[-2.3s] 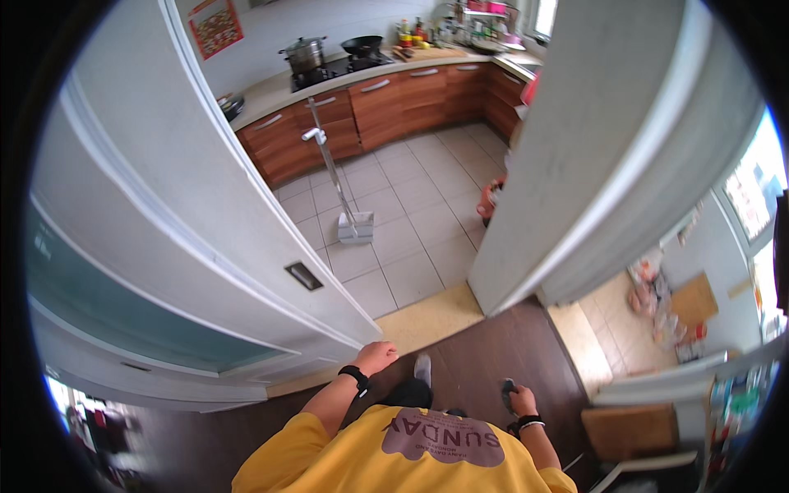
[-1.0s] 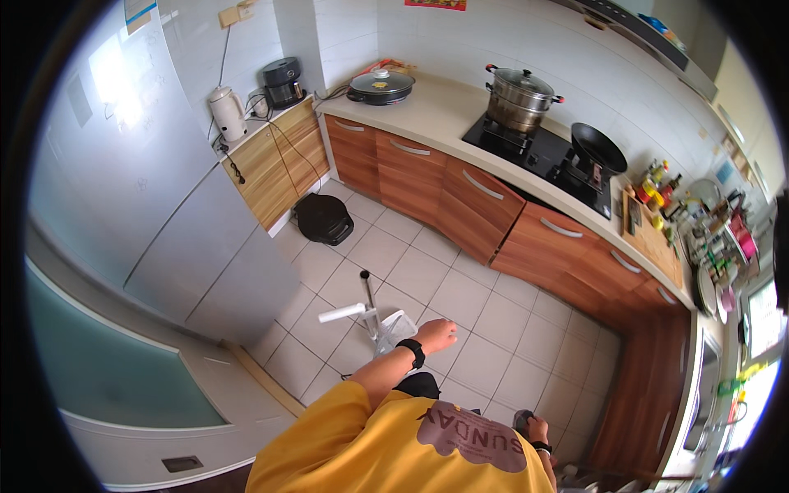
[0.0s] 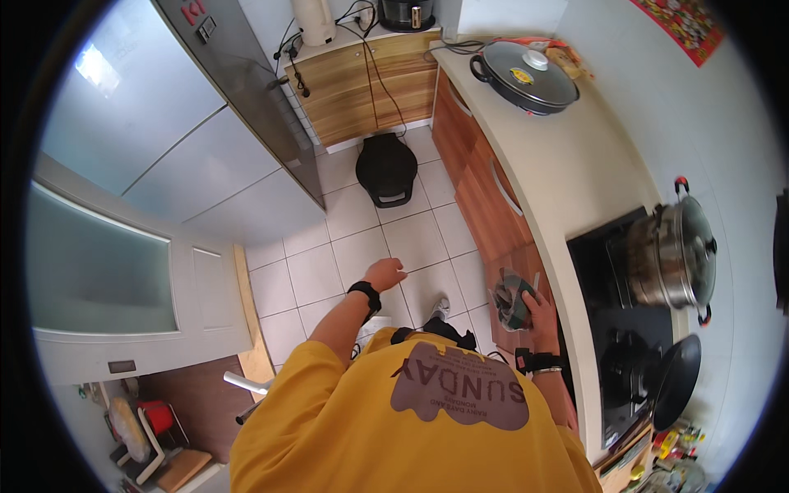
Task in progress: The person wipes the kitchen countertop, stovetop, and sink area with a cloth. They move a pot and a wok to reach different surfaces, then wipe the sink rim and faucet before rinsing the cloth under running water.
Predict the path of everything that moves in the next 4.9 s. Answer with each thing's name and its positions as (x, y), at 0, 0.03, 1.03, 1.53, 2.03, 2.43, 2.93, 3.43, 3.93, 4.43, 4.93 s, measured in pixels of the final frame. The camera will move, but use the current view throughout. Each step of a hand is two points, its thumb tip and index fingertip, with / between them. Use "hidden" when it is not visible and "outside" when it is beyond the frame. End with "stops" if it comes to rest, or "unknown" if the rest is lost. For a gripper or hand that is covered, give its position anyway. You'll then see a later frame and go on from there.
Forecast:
grey patterned cleaning cloth: (512, 299) (513, 295) (444, 159) (445, 141) (440, 85) (455, 58) (472, 66) (488, 128) (552, 196) (550, 224) (556, 194)
grey looped power cord: (462, 47) (462, 47) (462, 47) (471, 60) (471, 54) (475, 46) (474, 50) (468, 59) (467, 53) (469, 43) (469, 43)
left hand: (406, 278)/(401, 273) (401, 273)/(395, 268) (433, 68)/(436, 59) (452, 68)/(451, 60) (448, 54)/(449, 53) (450, 46)/(450, 42) (448, 51)/(449, 47) (443, 58)/(444, 55) (443, 53)/(446, 43) (448, 89)/(455, 88) (475, 133)/(486, 132)
right hand: (525, 299)/(519, 294) (525, 290)/(519, 285) (446, 160)/(449, 148) (446, 139)/(450, 134) (439, 90)/(445, 79) (432, 55)/(434, 49) (453, 66)/(462, 62) (481, 132)/(490, 128) (551, 200)/(566, 195) (529, 228)/(539, 226) (529, 201)/(541, 193)

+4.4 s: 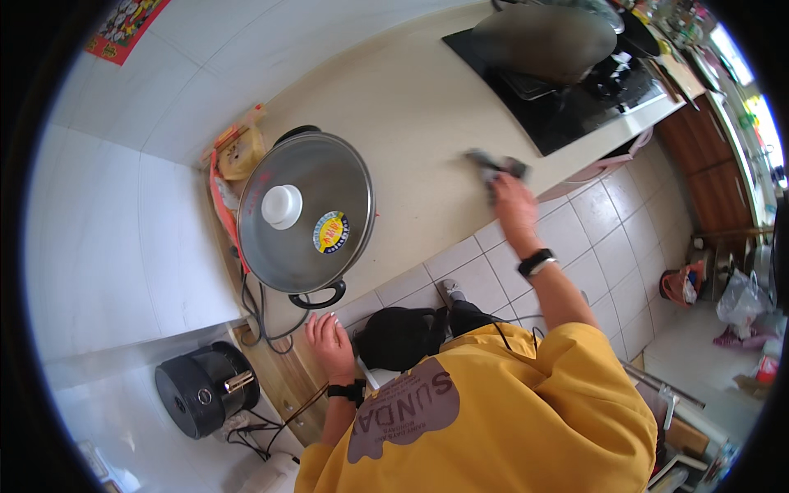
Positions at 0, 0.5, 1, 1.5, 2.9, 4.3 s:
grey patterned cleaning cloth: (496, 171) (463, 165) (487, 124) (355, 132) (540, 130) (382, 67)
left hand: (337, 325)/(334, 317) (396, 280)/(394, 267) (407, 281)/(396, 258) (413, 290)/(402, 270) (406, 277)/(395, 254) (406, 293)/(392, 272)
right hand: (505, 198)/(501, 186) (480, 202)/(466, 186) (490, 159)/(484, 138) (362, 165)/(340, 153) (547, 150)/(542, 130) (365, 79)/(361, 69)

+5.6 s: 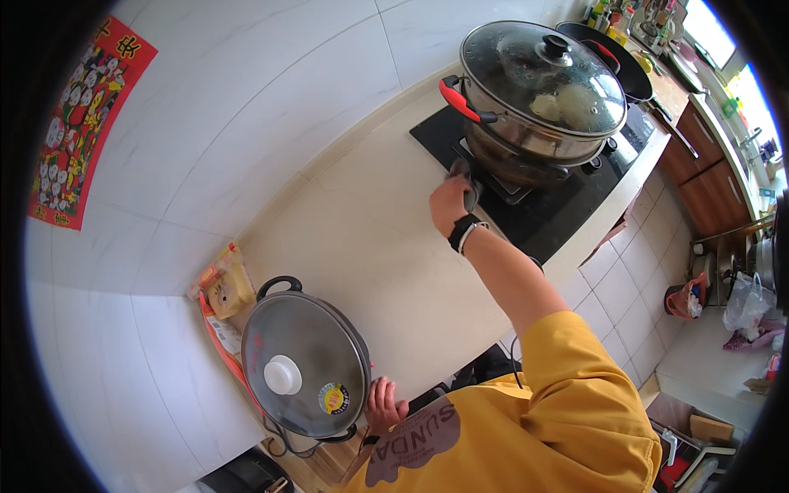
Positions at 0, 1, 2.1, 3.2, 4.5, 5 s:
grey patterned cleaning cloth: (464, 181) (606, 295) (502, 205) (569, 184) (591, 167) (554, 157)
left hand: (405, 399)/(391, 383) (402, 392)/(389, 376) (399, 394)/(385, 378) (472, 347)/(454, 332) (506, 294)/(485, 278) (509, 299)/(485, 285)
right hand: (445, 194)/(449, 184) (602, 300)/(603, 287) (499, 215)/(494, 196) (565, 198)/(560, 181) (594, 177)/(590, 174) (559, 163)/(555, 159)

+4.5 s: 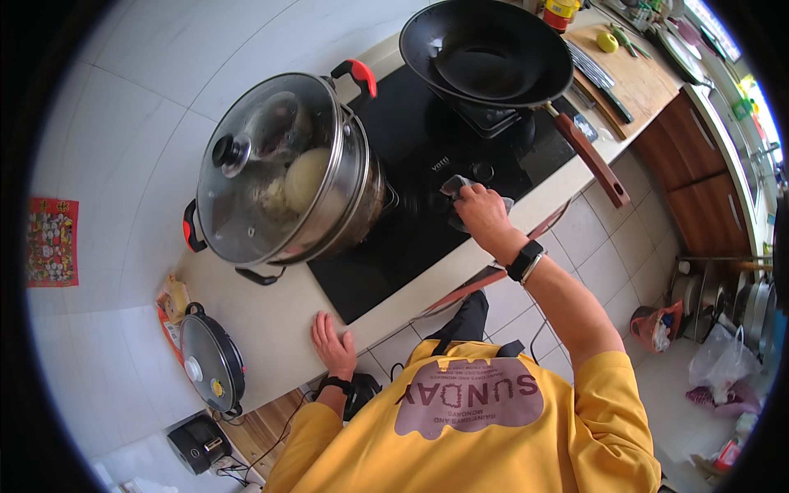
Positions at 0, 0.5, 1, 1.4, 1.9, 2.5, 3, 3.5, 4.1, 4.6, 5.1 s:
grey patterned cleaning cloth: (465, 197) (414, 188) (370, 126) (395, 150) (389, 114) (415, 110) (426, 127) (443, 133) (476, 151) (493, 167) (509, 147)
left hand: (348, 331)/(328, 315) (347, 337)/(327, 322) (348, 340)/(326, 324) (349, 340)/(328, 324) (359, 347)/(339, 335) (351, 340)/(331, 323) (348, 335)/(327, 319) stops
right hand: (467, 211)/(464, 207) (418, 196)/(417, 190) (370, 135)/(367, 134) (404, 169)/(393, 167) (393, 132)/(386, 122) (413, 109)/(420, 104) (419, 142)/(424, 122) (445, 146)/(440, 130) (472, 157)/(473, 154) (509, 170)/(500, 161) (512, 148)/(503, 141)

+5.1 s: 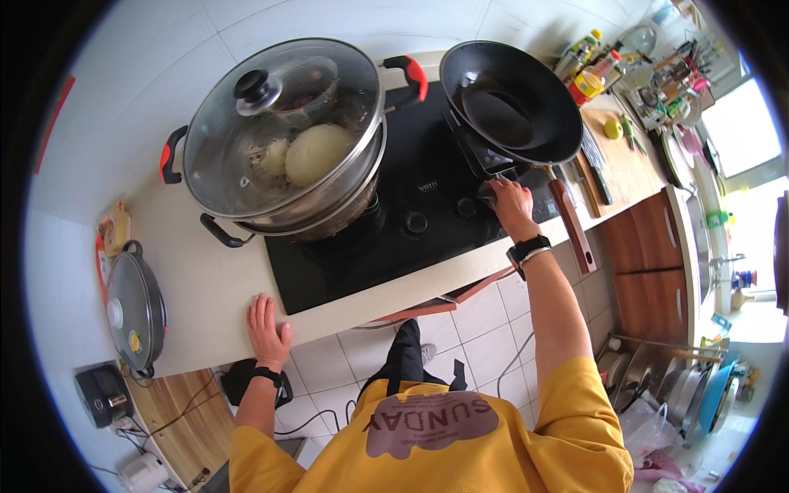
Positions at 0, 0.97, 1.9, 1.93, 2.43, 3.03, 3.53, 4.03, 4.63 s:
grey patterned cleaning cloth: (493, 192) (421, 170) (521, 202) (508, 203) (524, 205) (525, 201) (530, 180) (517, 162) (531, 196)
left hand: (286, 324)/(270, 299) (286, 325)/(271, 300) (282, 322)/(268, 298) (282, 323)/(268, 298) (273, 326)/(260, 302) (310, 336)/(288, 319) (474, 313)/(458, 294) (487, 296)/(480, 273) (496, 285)/(477, 263)
right hand: (496, 194)/(489, 185) (425, 177)/(414, 160) (515, 216)/(510, 201) (507, 218)/(502, 203) (529, 200)/(522, 199) (513, 217)/(504, 202) (525, 194)/(517, 176) (512, 179)/(503, 167) (538, 212)/(533, 208)

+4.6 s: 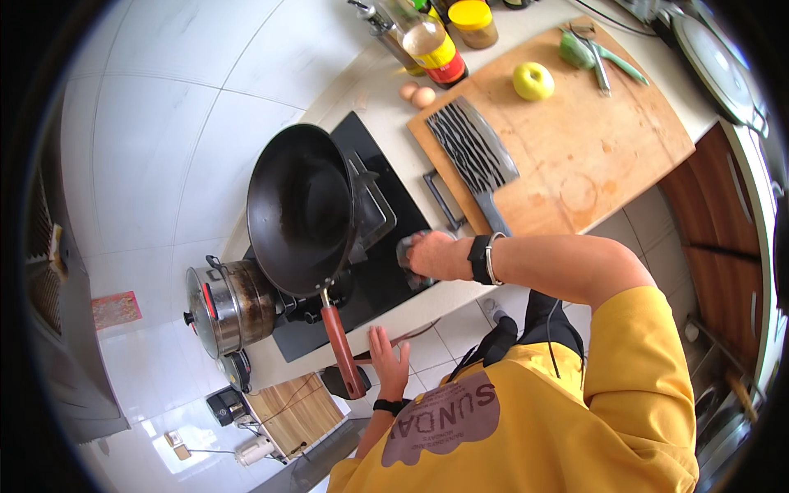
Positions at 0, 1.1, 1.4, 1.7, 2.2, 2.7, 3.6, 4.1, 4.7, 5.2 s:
grey patterned cleaning cloth: (414, 256) (335, 137) (365, 128) (392, 142) (399, 142) (412, 186) (359, 333) (305, 358) (399, 309) (536, 288)
left hand: (406, 344)/(381, 328) (419, 360)/(387, 340) (416, 353)/(387, 335) (418, 348)/(387, 330) (421, 344)/(384, 327) (417, 340)/(390, 323) (430, 417)/(426, 416) (377, 423)/(380, 422) (377, 393)/(377, 390) (413, 350)/(410, 341)
right hand: (424, 274)/(422, 267) (347, 156)/(336, 162) (375, 150)/(363, 155) (401, 168)/(390, 170) (412, 168)/(394, 169) (439, 206)/(414, 207) (375, 332)/(355, 334) (317, 371)/(306, 368) (411, 324)/(392, 312) (547, 298)/(538, 279)

